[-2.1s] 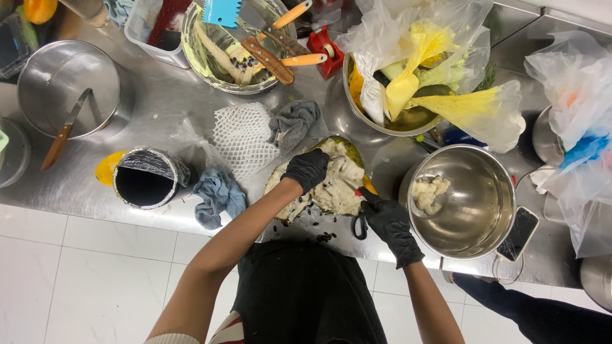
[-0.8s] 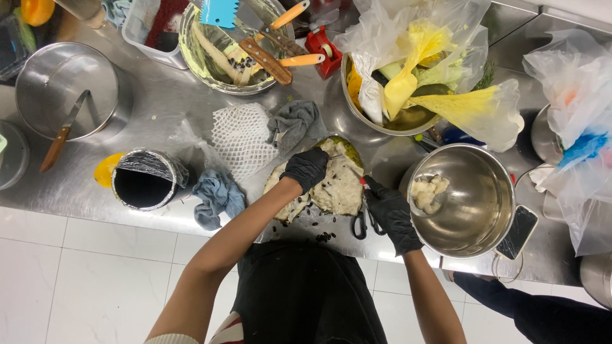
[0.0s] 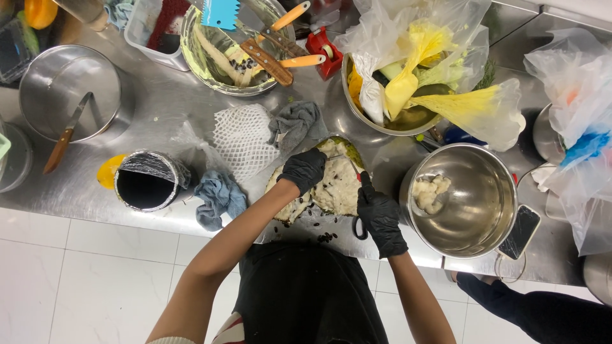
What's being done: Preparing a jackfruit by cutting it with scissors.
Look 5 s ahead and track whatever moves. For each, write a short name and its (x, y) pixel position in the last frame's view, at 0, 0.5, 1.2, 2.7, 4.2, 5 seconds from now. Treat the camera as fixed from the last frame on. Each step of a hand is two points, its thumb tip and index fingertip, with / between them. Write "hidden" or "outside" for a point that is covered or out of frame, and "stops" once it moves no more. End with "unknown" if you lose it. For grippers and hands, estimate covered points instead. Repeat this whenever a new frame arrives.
small knife with red and black handle: (360, 177) (363, 180) (358, 177) (354, 174) (351, 198) (338, 206)
metal spoon: hidden hidden hidden hidden (306, 174) (297, 187)
left hand: (320, 164)/(320, 164) (321, 164)/(322, 164) (319, 165)/(321, 163) (319, 164)/(320, 162) (299, 181)/(297, 180) (289, 192)/(285, 191)
right hand: (361, 193)/(363, 171) (364, 193)/(366, 176) (360, 189)/(361, 174) (356, 187)/(356, 171) (354, 212)/(353, 197) (341, 221)/(342, 203)

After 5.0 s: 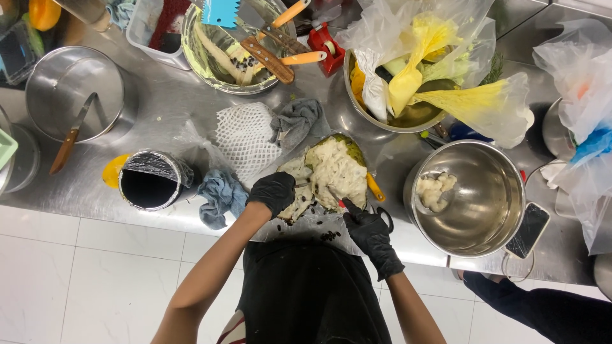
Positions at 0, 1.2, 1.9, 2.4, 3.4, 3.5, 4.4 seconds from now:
small knife with red and black handle: (341, 204) (332, 207) (336, 212) (335, 214) (337, 207) (334, 208) (331, 224)
metal spoon: (300, 184) (302, 190) (296, 182) (300, 198) (299, 196) (301, 193) (299, 207)
left hand: (292, 189)/(289, 188) (301, 198)/(293, 195) (286, 190)/(286, 191) (293, 201)/(292, 201) (292, 198)/(291, 200) (295, 195)/(293, 197) (286, 210)/(285, 209)
right hand: (345, 218)/(345, 200) (333, 223)/(336, 204) (338, 230)/(341, 208) (338, 231)/(338, 213) (340, 222)/(340, 202) (338, 222)/(337, 203) (339, 243)/(337, 220)

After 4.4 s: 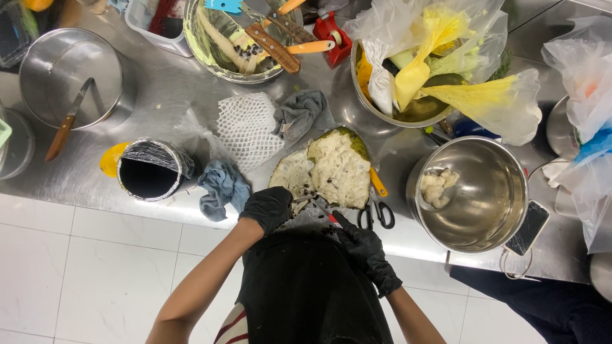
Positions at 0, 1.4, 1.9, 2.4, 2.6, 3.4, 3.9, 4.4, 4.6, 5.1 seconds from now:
small knife with red and black handle: (332, 218) (333, 214) (328, 208) (333, 213) (332, 213) (343, 200) (341, 207) (344, 222) (346, 221) (373, 186)
metal spoon: (299, 201) (293, 196) (295, 196) (298, 192) (304, 187) (315, 187) (309, 195) (305, 204) (307, 203) (345, 165)
left hand: (287, 203)/(285, 202) (281, 200)/(279, 201) (285, 199)/(284, 199) (288, 196)/(287, 195) (294, 194)/(294, 192) (306, 187)/(306, 188) (299, 195)/(299, 194) (292, 211)/(293, 210) (294, 209)/(294, 209) (336, 171)/(335, 171)
right hand: (339, 237)/(338, 214) (341, 238)/(335, 209) (336, 236)/(332, 204) (339, 234)/(338, 208) (338, 234)/(336, 208) (346, 214)/(347, 196) (345, 222)/(345, 205) (351, 239)/(346, 217) (353, 240)/(350, 217) (373, 199)/(376, 183)

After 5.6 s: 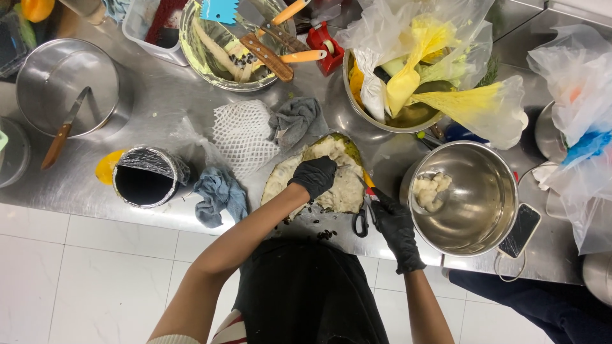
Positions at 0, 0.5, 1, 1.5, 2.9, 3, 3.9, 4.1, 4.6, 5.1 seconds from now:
small knife with red and black handle: (369, 191) (364, 192) (365, 192) (356, 203) (344, 198) (343, 198) (347, 204) (348, 209) (354, 220) (349, 231)
metal spoon: (338, 165) (339, 166) (339, 167) (328, 175) (310, 188) (311, 187) (311, 199) (310, 202) (310, 210) (306, 218)
left hand: (330, 172)/(331, 172) (329, 173)/(330, 173) (329, 173)/(330, 172) (317, 181)/(316, 181) (302, 193)/(300, 194) (304, 190)/(301, 191) (304, 199)/(302, 201) (301, 203)/(300, 204) (300, 211)/(303, 212) (292, 220)/(291, 220)
right hand: (372, 204)/(371, 192) (366, 206)/(369, 192) (369, 203)/(371, 191) (362, 215)/(359, 201) (350, 209)/(348, 196) (349, 209)/(347, 197) (355, 216)/(352, 205) (356, 218)/(353, 209) (368, 235)/(362, 225) (359, 247)/(353, 232)

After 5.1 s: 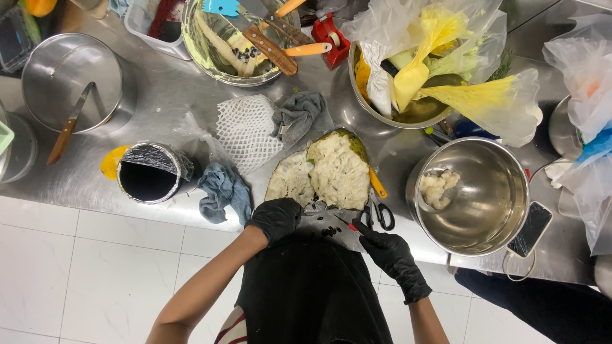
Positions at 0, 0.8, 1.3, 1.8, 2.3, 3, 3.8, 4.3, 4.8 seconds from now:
small knife with red and black handle: (353, 226) (358, 205) (356, 207) (353, 207) (351, 221) (350, 212) stops
metal spoon: (310, 213) (316, 198) stops
left hand: (296, 215)/(295, 215) (305, 201)/(305, 201) stops
right hand: (363, 243)/(357, 228) (368, 213)/(363, 204) (372, 214)/(374, 204) (357, 217)/(357, 206) (366, 229)/(357, 221) (356, 226)/(353, 210) (361, 225)/(358, 213) (354, 223)/(351, 205) (359, 224)/(351, 207)

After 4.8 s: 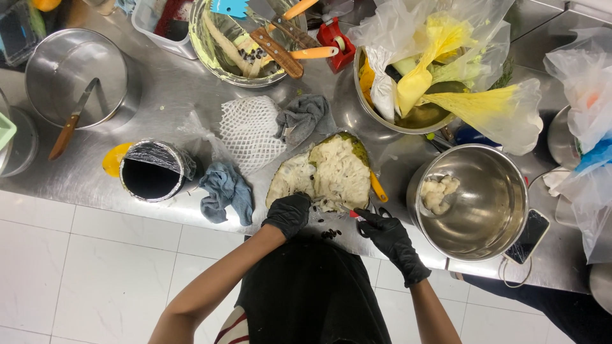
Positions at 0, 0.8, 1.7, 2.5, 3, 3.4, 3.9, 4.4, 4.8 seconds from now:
small knife with red and black handle: (354, 213) (348, 211) (358, 222) (349, 230) (360, 223) (352, 203) (345, 218) (352, 207) (353, 203)
metal spoon: (316, 201) (316, 200) (315, 203) (318, 198) (318, 214) (321, 189) (318, 188) stops
left hand: (305, 206)/(306, 205) (305, 208)/(306, 206) (303, 206)/(304, 207) (303, 208)/(306, 206) (302, 221)/(305, 216) (313, 197)/(313, 195) (306, 194)/(306, 193) stops
right hand: (361, 228)/(353, 210) (355, 225)/(350, 209) (373, 234)/(364, 223) (358, 248)/(356, 233) (373, 243)/(367, 228) (356, 218)/(355, 200) (351, 230)/(345, 215) (361, 218)/(358, 206) (360, 214)/(358, 204)

